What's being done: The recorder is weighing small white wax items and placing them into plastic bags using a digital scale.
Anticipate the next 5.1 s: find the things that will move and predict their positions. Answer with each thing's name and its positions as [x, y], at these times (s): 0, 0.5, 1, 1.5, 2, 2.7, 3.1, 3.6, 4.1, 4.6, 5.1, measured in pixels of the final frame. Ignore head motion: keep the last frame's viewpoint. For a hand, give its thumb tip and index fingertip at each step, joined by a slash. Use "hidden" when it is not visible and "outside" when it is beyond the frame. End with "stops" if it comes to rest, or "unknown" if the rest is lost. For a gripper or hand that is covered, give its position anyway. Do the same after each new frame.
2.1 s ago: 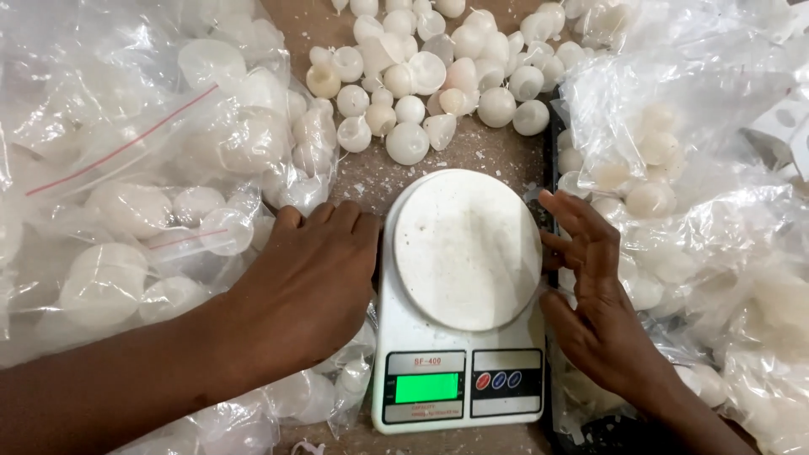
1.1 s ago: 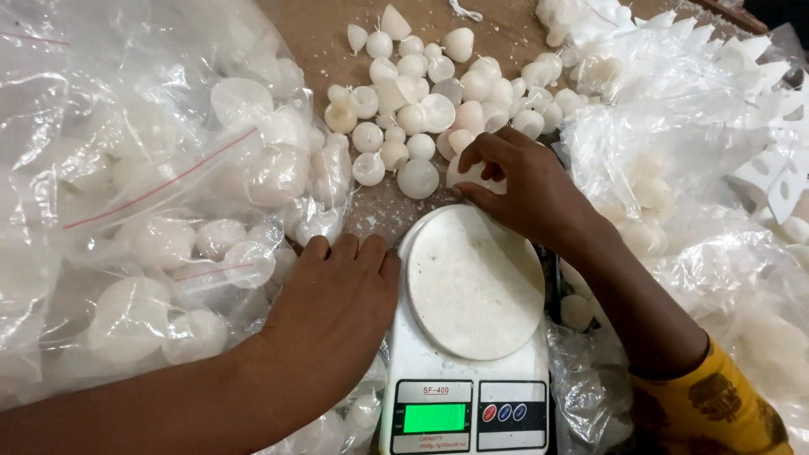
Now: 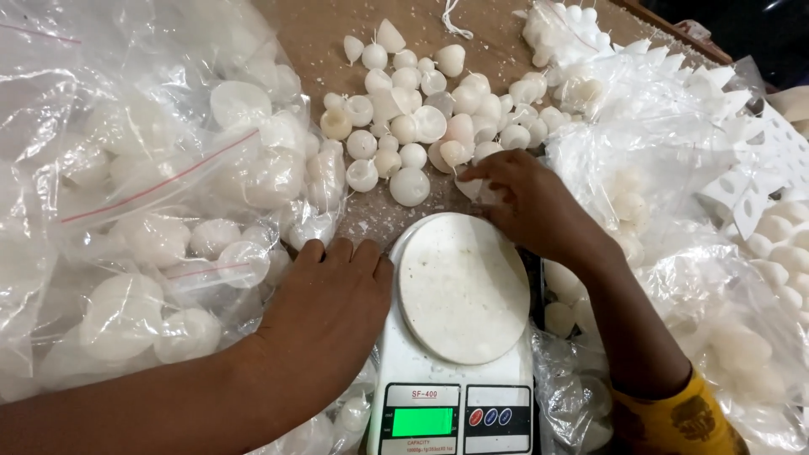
small cream wax candle: [475, 187] [481, 186] [479, 214] [476, 246] [462, 251] stops
cream conical wax candle with wick: [527, 170] [527, 170] [527, 170] [527, 170] [519, 171] [558, 236] [519, 271] [502, 279] stops
large cream wax candle: [487, 153] [487, 153] [487, 153] [487, 153] [487, 153] [487, 153] [487, 153] [487, 153] [499, 168] [519, 323] [505, 342]
left hand: [346, 323]/[365, 277] [344, 323]/[359, 281] [347, 321]/[368, 280] [347, 318]/[370, 280] [342, 318]/[362, 280] [344, 316]/[366, 281] [343, 317]/[363, 284] [340, 327]/[359, 290] [336, 324]/[353, 291] [327, 325]/[344, 289] [327, 327]/[345, 286]
right hand: [474, 204]/[471, 180] [472, 190]/[485, 172] [488, 219]/[488, 202] [494, 248]/[498, 226] [512, 197]/[511, 149] [546, 266]/[551, 210] [517, 300]/[512, 253] [526, 203]/[524, 169] [507, 191]/[514, 153] [529, 368]/[531, 310] [613, 357]/[571, 303]

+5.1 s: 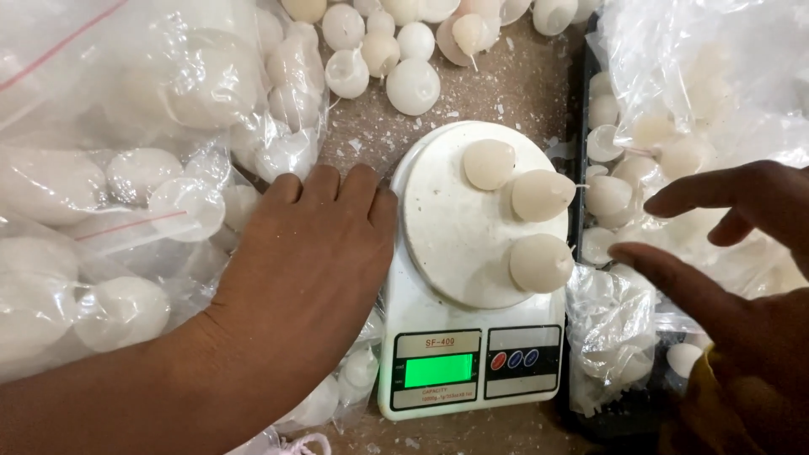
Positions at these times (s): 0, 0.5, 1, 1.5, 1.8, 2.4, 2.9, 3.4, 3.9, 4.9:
large white wax candle: [412, 86] [412, 86] [435, 93] [439, 231] [451, 230] stops
small translucent wax candle with wick: [346, 73] [346, 73] [346, 73] [346, 73] [346, 73] [346, 73] [346, 73] [346, 73] [367, 104] [462, 250]
left hand: [331, 272]/[350, 224] [339, 270]/[356, 227] [347, 284]/[362, 228] [353, 290]/[366, 233] [350, 290]/[364, 234] [361, 283]/[369, 238] [351, 268]/[377, 231] [356, 264]/[376, 227] [345, 273]/[359, 240] [359, 265]/[379, 231]
right hand: [671, 304]/[626, 241] [504, 135]/[520, 113] [437, 135]/[429, 65] [463, 278]/[418, 212] [547, 271]/[546, 198] [550, 268]/[553, 204] [541, 252]/[547, 198] [497, 182]/[481, 137] [382, 135]/[353, 77] [550, 329]/[530, 267]

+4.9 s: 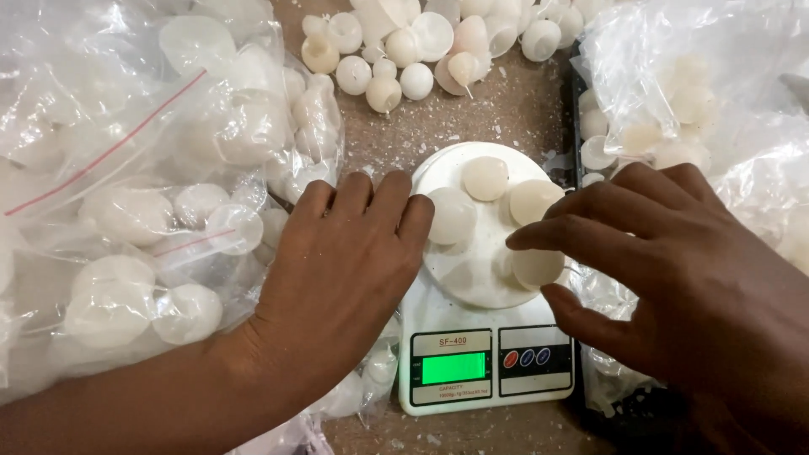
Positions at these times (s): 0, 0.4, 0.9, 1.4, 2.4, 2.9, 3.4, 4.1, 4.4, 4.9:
small translucent wax candle with wick: [466, 238] [504, 288] [495, 273] stops
left hand: [372, 257]/[387, 224] [367, 260]/[398, 210] [374, 250]/[406, 209] [375, 252]/[408, 205] [376, 245]/[407, 202] [389, 239]/[415, 192] [399, 233]/[419, 193] [402, 242]/[426, 200] [406, 247]/[431, 204] [404, 248]/[430, 209]
right hand: [556, 306]/[532, 249] [519, 326]/[502, 273] [612, 269]/[617, 215] [634, 236]/[645, 186] [649, 230]/[651, 211] [624, 239]/[631, 217] [614, 231]/[627, 213] [621, 231]/[640, 203] [610, 232]/[633, 212] [613, 235]/[636, 219]

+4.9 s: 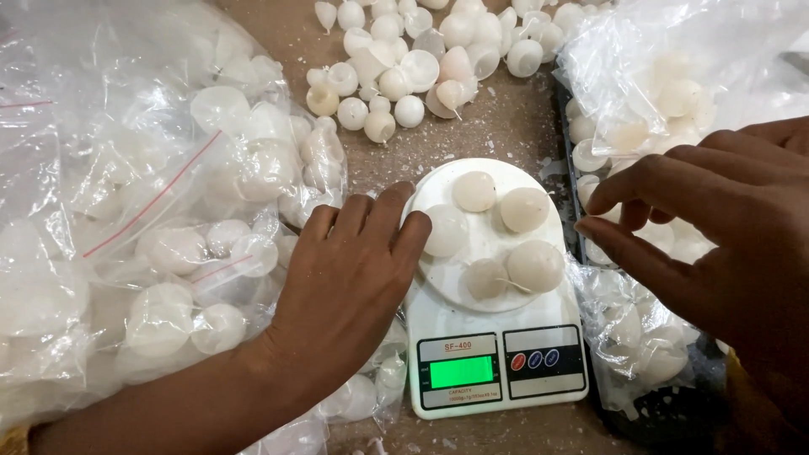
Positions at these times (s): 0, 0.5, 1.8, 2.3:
small translucent wax candle with wick: [485, 278] [485, 278] [454, 264] [419, 234]
left hand: [385, 263]/[402, 225] [383, 264]/[401, 226] [453, 300]/[460, 226] [425, 255]/[419, 187]
right hand: [582, 229]/[603, 212] [555, 280]/[565, 247] [501, 258]/[492, 212] [446, 110]/[426, 82]

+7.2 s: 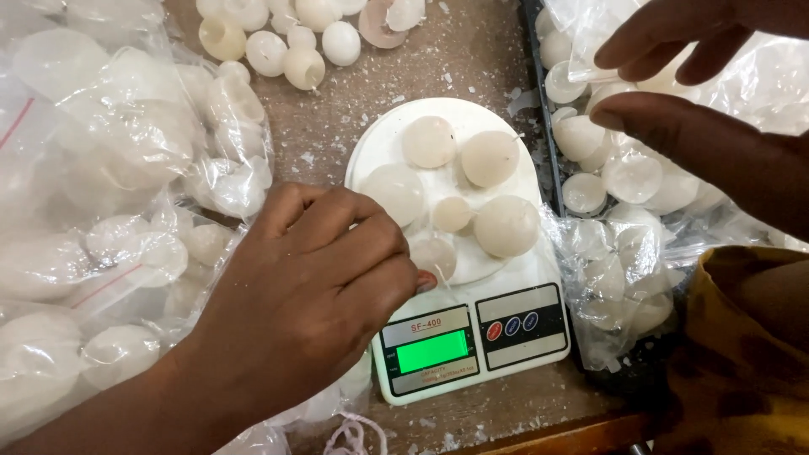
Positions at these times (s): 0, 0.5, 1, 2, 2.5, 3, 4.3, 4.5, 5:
small translucent wax candle with wick: [431, 257] hidden hidden [441, 276] stops
left hand: [426, 298]/[400, 286] [459, 425]/[474, 355] [473, 427]/[488, 310] [431, 330]/[459, 295] [437, 341]/[436, 334] [434, 317]/[445, 300] [437, 290]/[447, 280] [438, 290]/[449, 280] [444, 282]/[484, 245]

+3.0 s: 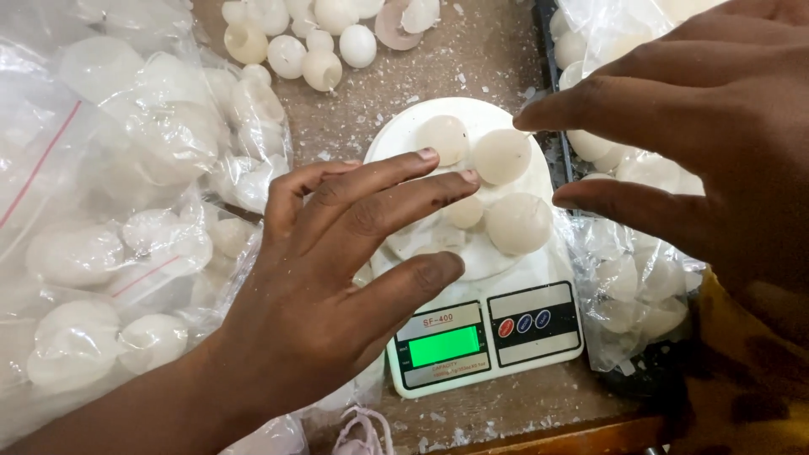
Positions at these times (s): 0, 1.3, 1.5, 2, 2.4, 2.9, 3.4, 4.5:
left hand: [439, 295]/[449, 278] [441, 270]/[451, 259] [443, 270]/[453, 259] [448, 261]/[485, 223] [423, 252]/[479, 224] [402, 263]/[472, 237] [414, 297]/[448, 237] [440, 274]/[470, 209]
right hand: [570, 212]/[536, 135] [569, 217]/[535, 139] [567, 215]/[534, 142] [565, 219]/[531, 143] [566, 219]/[532, 145] [571, 219]/[538, 143] [578, 230]/[542, 150] [572, 232]/[539, 150]

